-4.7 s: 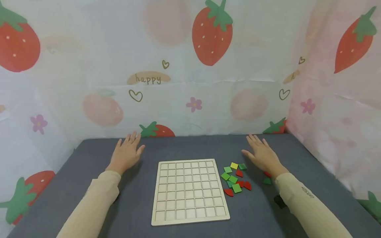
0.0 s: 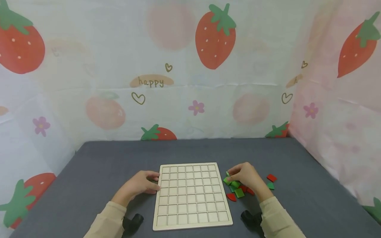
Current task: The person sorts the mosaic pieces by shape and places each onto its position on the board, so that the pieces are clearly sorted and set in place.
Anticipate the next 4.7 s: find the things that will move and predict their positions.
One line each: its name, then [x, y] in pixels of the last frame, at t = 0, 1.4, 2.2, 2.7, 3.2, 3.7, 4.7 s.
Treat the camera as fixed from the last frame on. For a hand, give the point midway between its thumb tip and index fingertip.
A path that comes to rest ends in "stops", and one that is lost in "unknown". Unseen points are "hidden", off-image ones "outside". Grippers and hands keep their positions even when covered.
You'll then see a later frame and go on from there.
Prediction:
bright green square tile: [227, 180] [226, 182] [226, 182] [220, 179] [206, 178] [192, 177] [172, 177]
right hand: [222, 173] [224, 177] [224, 176] [218, 173] [205, 172] [191, 171] [173, 171]

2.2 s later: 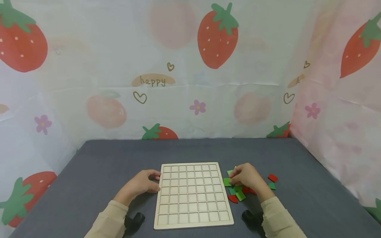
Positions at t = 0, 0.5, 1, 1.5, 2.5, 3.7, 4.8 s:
bright green square tile: [227, 182] [221, 178] [207, 177] [193, 177] [174, 177] [166, 180] [166, 182]
right hand: [225, 176] [219, 172] [206, 172] [193, 170] [174, 170] [168, 173] [168, 173]

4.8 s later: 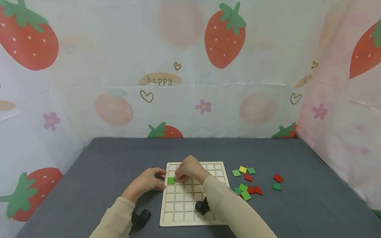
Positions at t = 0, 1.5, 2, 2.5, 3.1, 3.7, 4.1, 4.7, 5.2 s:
light green square tile: [236, 173] [236, 173] [236, 173] [236, 173] [236, 173] [236, 174] [235, 173] [220, 172] [207, 173]
right hand: [173, 171] [218, 158] [228, 162] [232, 166] [231, 169] [232, 171] [231, 168] [218, 165] [206, 166]

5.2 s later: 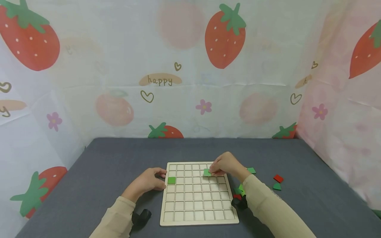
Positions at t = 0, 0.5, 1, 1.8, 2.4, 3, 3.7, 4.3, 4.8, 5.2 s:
light green square tile: [207, 173] [198, 174] [190, 176] [182, 179] stops
right hand: [206, 166] [197, 168] [190, 169] [183, 172] [180, 173] [180, 174] [184, 169] [201, 163] [216, 160] [225, 159]

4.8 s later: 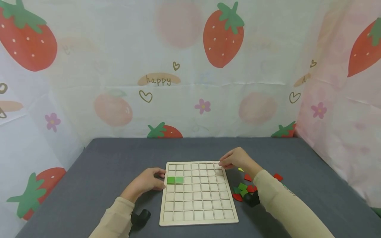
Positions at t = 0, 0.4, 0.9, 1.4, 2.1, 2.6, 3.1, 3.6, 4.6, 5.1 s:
yellow square tile: [241, 169] [241, 169] [241, 169] [241, 169] [242, 168] [242, 167] [233, 166] [221, 169] [202, 173] [194, 174]
right hand: [215, 159] [224, 158] [231, 158] [236, 160] [236, 165] [236, 164] [227, 161] [216, 163] [200, 167] [193, 169]

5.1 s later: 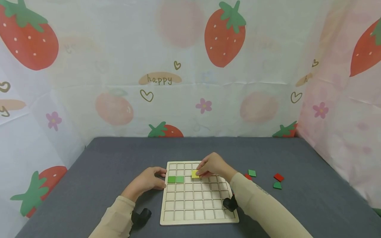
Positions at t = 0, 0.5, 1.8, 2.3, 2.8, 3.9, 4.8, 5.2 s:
yellow square tile: [195, 174] [191, 177] [188, 179] stops
right hand: [194, 168] [189, 171] [188, 173] [192, 166] [212, 161] [245, 162] [247, 169] [248, 171]

